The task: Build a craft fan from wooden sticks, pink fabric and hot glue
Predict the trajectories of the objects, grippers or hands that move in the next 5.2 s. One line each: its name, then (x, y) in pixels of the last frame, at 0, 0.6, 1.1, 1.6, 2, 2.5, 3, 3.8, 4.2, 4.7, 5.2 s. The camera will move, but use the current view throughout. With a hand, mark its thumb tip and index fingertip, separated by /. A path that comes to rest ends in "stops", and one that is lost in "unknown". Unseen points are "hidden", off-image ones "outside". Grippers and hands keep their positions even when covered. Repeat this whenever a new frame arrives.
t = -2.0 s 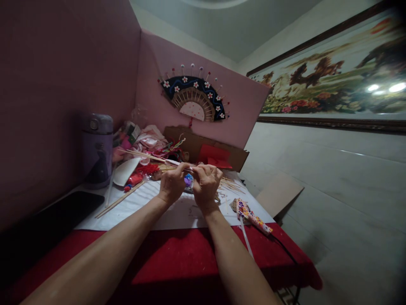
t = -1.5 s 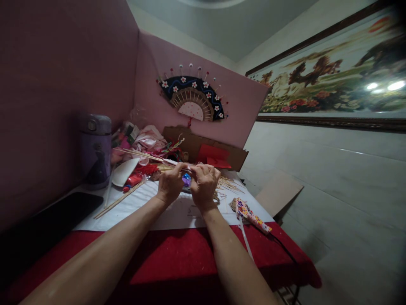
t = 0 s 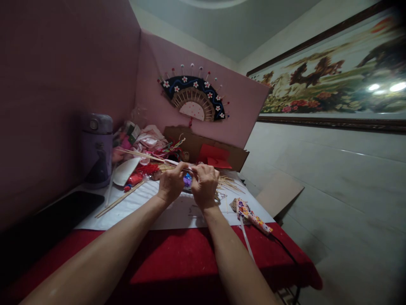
left hand: (185, 171)/(188, 168) (185, 172)/(187, 168) (185, 171)/(187, 169) (184, 171)/(187, 169) (183, 170)/(186, 169) (187, 171)/(191, 166) (185, 171)/(189, 168) (182, 169)/(186, 166) (184, 171)/(190, 168) (184, 166)/(183, 156) (187, 168)/(187, 166)
right hand: (192, 171)/(191, 169) (191, 172)/(191, 171) (191, 172)/(191, 171) (191, 172)/(191, 170) (194, 171)/(191, 169) (195, 171)/(192, 170) (193, 172)/(191, 170) (197, 171)/(196, 166) (196, 173)/(192, 166) (200, 169)/(198, 165) (198, 170)/(197, 162)

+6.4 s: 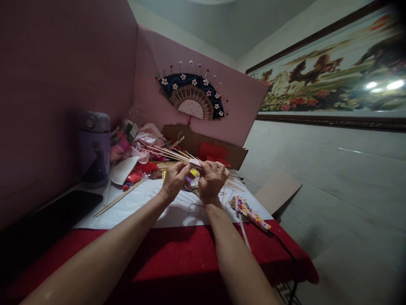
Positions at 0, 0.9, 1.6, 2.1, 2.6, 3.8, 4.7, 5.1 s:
left hand: (194, 164)/(193, 170) (193, 165)/(191, 171) (192, 164)/(192, 170) (190, 167)/(192, 174) (193, 165)/(191, 171) (196, 165)/(193, 171) (186, 168)/(190, 174) (188, 169)/(190, 175)
right hand: (202, 167)/(199, 162) (203, 169)/(198, 162) (204, 169)/(198, 162) (205, 168)/(200, 162) (204, 169)/(199, 162) (204, 168)/(199, 163) (196, 171)/(193, 166) (189, 171)/(188, 166)

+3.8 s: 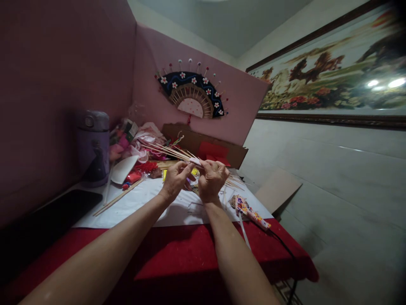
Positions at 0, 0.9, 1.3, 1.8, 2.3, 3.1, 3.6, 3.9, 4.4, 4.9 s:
left hand: (195, 164)/(192, 170) (186, 167)/(189, 173) stops
right hand: (204, 167)/(199, 162) (196, 170)/(192, 165) (188, 170)/(187, 165) stops

